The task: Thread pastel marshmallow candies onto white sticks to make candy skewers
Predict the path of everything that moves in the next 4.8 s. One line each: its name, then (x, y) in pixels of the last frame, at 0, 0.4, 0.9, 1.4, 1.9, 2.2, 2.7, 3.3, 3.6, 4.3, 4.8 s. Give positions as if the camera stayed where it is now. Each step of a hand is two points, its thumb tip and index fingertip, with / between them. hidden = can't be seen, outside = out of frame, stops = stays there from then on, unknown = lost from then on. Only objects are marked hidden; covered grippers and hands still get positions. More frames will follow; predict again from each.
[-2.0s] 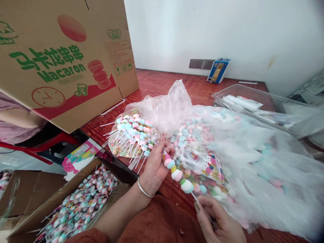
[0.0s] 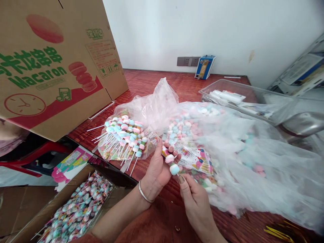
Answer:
clear printed candy wrapper: (161, 147) (159, 144) (162, 145) (164, 146) (165, 144) (165, 142) (166, 141) (167, 142) (165, 144) (166, 142) (171, 143)
pastel marshmallow skewer: (172, 165) (174, 163) (176, 162) (177, 163) (177, 161) (178, 161) (179, 160) (180, 160) (180, 160) (182, 163) (182, 164)
left hand: (161, 138)/(167, 146) (163, 139)/(168, 146) (164, 139)/(173, 149) (167, 139)/(170, 145) (169, 142)/(175, 147) (168, 141)/(176, 150) (169, 141)/(172, 137) (170, 140)/(171, 137) (168, 141)/(175, 145) (170, 133)/(173, 132) (171, 135)/(180, 139)
right hand: (180, 177)/(173, 177) (182, 177)/(179, 173) (184, 174)/(180, 178) (184, 174)/(178, 175) (185, 174)/(182, 171) (186, 172)/(181, 179) (188, 170)/(181, 176) (189, 174)/(188, 169) (189, 175)/(187, 170) (190, 174)/(183, 178) (187, 181)/(184, 174)

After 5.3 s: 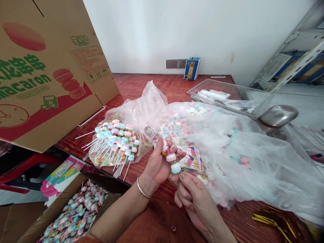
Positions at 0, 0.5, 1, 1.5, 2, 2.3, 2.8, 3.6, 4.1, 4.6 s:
clear printed candy wrapper: (159, 142) (161, 145) (159, 146) (161, 146) (159, 147) (162, 147) (166, 146) stops
pastel marshmallow skewer: (174, 163) (176, 162) (176, 165) (176, 165) (175, 164) (176, 162) (177, 162) (181, 162) (177, 163) (180, 163)
left hand: (162, 136)/(169, 145) (166, 138)/(174, 149) (167, 141)/(166, 143) (169, 143)/(170, 146) (169, 143)/(169, 145) (168, 145)/(171, 146) (168, 144)/(173, 146) (171, 147)/(177, 140) (171, 143)/(173, 143) (170, 144)/(173, 141)
right hand: (180, 172)/(172, 180) (183, 172)/(178, 174) (185, 173)/(180, 182) (183, 176)/(178, 183) (185, 177)/(180, 173) (184, 175)/(180, 172) (182, 175)/(176, 176) (186, 175)/(181, 175) (186, 179)/(181, 170) (184, 174)/(179, 181)

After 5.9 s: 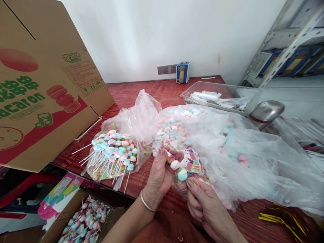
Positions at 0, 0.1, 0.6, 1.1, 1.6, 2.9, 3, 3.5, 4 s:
clear printed candy wrapper: (165, 153) (165, 153) (166, 150) (162, 149) (163, 151) (171, 150) (170, 151) (167, 152) (167, 153)
left hand: (166, 148)/(168, 148) (164, 148)/(167, 148) (168, 153)/(171, 150) (164, 149)/(171, 156) (164, 145)/(169, 146) (181, 162)/(181, 154) (177, 160)/(177, 149) (174, 152)/(178, 150) (168, 145)/(170, 149)
right hand: (188, 180)/(184, 191) (188, 180)/(184, 191) (186, 185)/(182, 198) (184, 186)/(182, 196) (184, 185)/(184, 197) (183, 181)/(182, 192) (183, 182)/(183, 193) (185, 181)/(183, 192) (184, 185)/(183, 177)

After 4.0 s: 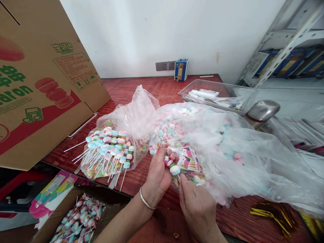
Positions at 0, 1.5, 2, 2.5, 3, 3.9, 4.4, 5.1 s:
clear printed candy wrapper: (164, 151) (167, 150) (162, 144) (166, 147) (164, 146) (164, 147) (165, 149) (172, 150)
pastel marshmallow skewer: (173, 166) (174, 166) (171, 160) (173, 160) (176, 162) (175, 165) (173, 168) (176, 172)
left hand: (166, 143)/(168, 147) (172, 144)/(173, 153) (167, 140)/(170, 141) (163, 140)/(175, 146) (173, 143)/(172, 139) (164, 144)/(174, 148) (166, 144)/(174, 147) (174, 147)/(180, 153)
right hand: (181, 183)/(180, 176) (180, 177)/(176, 175) (181, 178)/(177, 173) (184, 176)/(178, 184) (185, 179)/(181, 173) (184, 176)/(180, 183) (184, 179)/(179, 180) (183, 166)/(180, 166)

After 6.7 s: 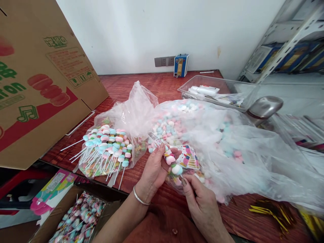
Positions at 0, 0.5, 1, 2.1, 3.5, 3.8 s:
clear printed candy wrapper: (161, 146) (162, 148) (170, 153) (169, 139) (161, 132) (159, 134)
pastel marshmallow skewer: (174, 165) (174, 165) (175, 177) (171, 154) (174, 151) (172, 154)
left hand: (166, 144)/(169, 147) (167, 146)/(166, 145) (177, 152)/(175, 153) (174, 147)/(171, 140) (165, 127)/(167, 129) (157, 125)/(162, 133)
right hand: (183, 181)/(179, 182) (184, 181)/(180, 185) (181, 165)/(178, 166) (177, 159)/(179, 165) (184, 171)/(177, 173) (183, 175)/(176, 173)

